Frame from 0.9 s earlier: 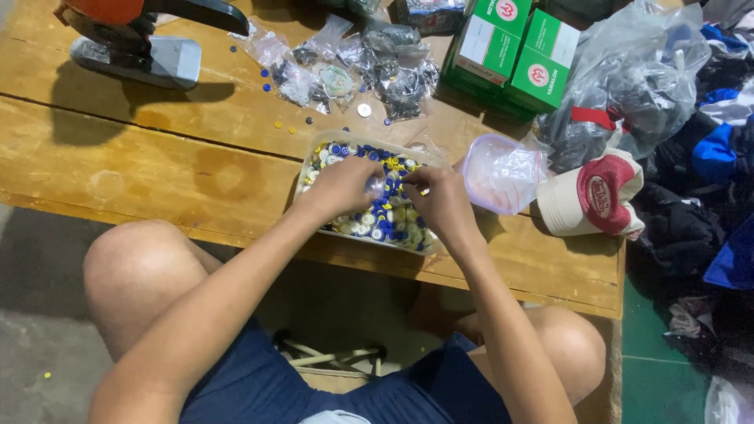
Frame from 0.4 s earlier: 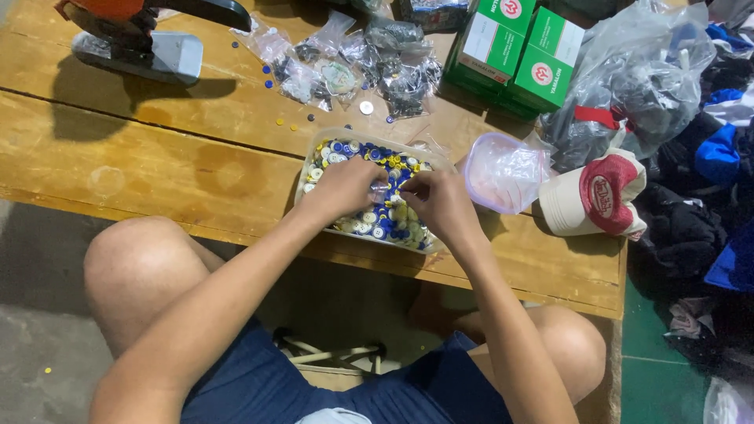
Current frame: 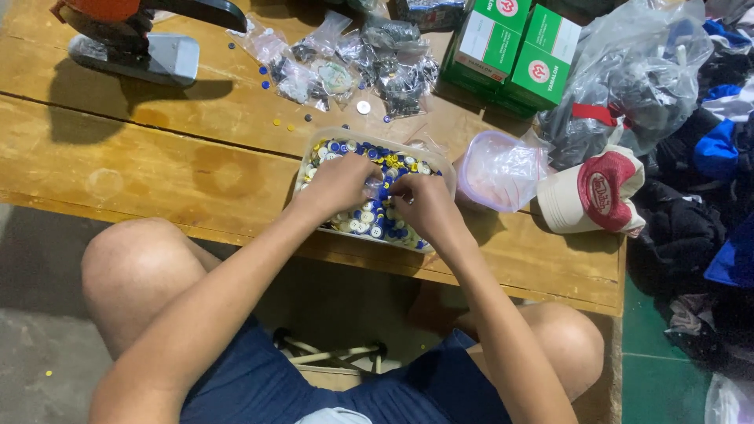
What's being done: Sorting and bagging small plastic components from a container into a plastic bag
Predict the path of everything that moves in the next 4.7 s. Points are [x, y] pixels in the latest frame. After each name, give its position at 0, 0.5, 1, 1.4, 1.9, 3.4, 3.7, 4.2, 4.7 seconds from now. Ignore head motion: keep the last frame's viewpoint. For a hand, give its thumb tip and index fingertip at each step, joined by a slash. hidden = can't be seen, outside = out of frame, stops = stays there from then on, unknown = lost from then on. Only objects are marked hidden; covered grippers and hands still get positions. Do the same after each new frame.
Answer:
small clear plastic bag of blue pieces: [373, 186] [376, 186] [374, 168] [374, 157] [378, 171] [386, 165] [374, 133] [358, 119] [370, 160]
left hand: [368, 194]/[380, 181] [374, 193]/[383, 179] [386, 177]/[386, 169] [400, 180]/[398, 151] [394, 191]/[398, 166] [405, 184]/[403, 162] [392, 138]/[391, 134] [387, 120]/[361, 121] [383, 174]/[367, 160]
right hand: [396, 203]/[389, 192] [393, 200]/[384, 189] [385, 177]/[384, 169] [402, 162]/[398, 157] [391, 172]/[386, 158] [399, 163]/[402, 162] [416, 155]/[415, 151] [392, 196]/[387, 182] [391, 192]/[382, 179]

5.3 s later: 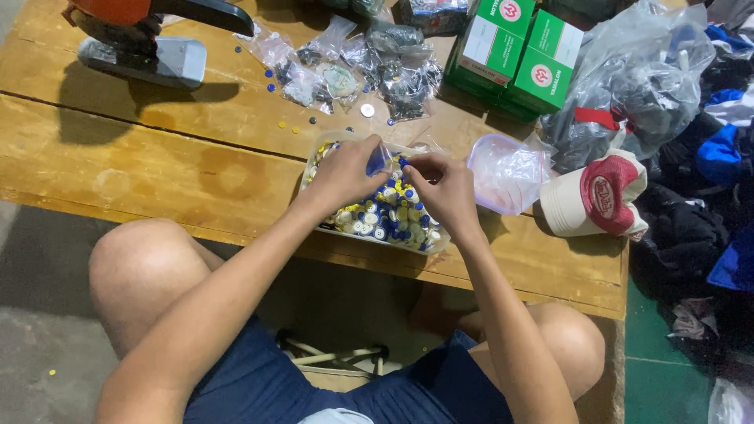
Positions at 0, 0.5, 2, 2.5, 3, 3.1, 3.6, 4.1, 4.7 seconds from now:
small clear plastic bag of blue pieces: [378, 159] [388, 168] [374, 140] [385, 154] [394, 147] [395, 147] [369, 142] [359, 170] [377, 180]
left hand: [387, 177]/[380, 153] [394, 185]/[395, 155] [390, 126]/[386, 124] [386, 128]/[399, 137] [402, 136]/[404, 136] [403, 141]/[405, 137] [379, 125]/[383, 125] [364, 185]/[357, 171] [374, 194]/[380, 179]
right hand: [406, 170]/[406, 159] [403, 167]/[398, 157] [406, 164]/[408, 153] [411, 167]/[408, 155] [417, 164]/[412, 151] [420, 162]/[418, 148] [416, 172]/[409, 158] [380, 198]/[370, 186] [402, 182]/[395, 172]

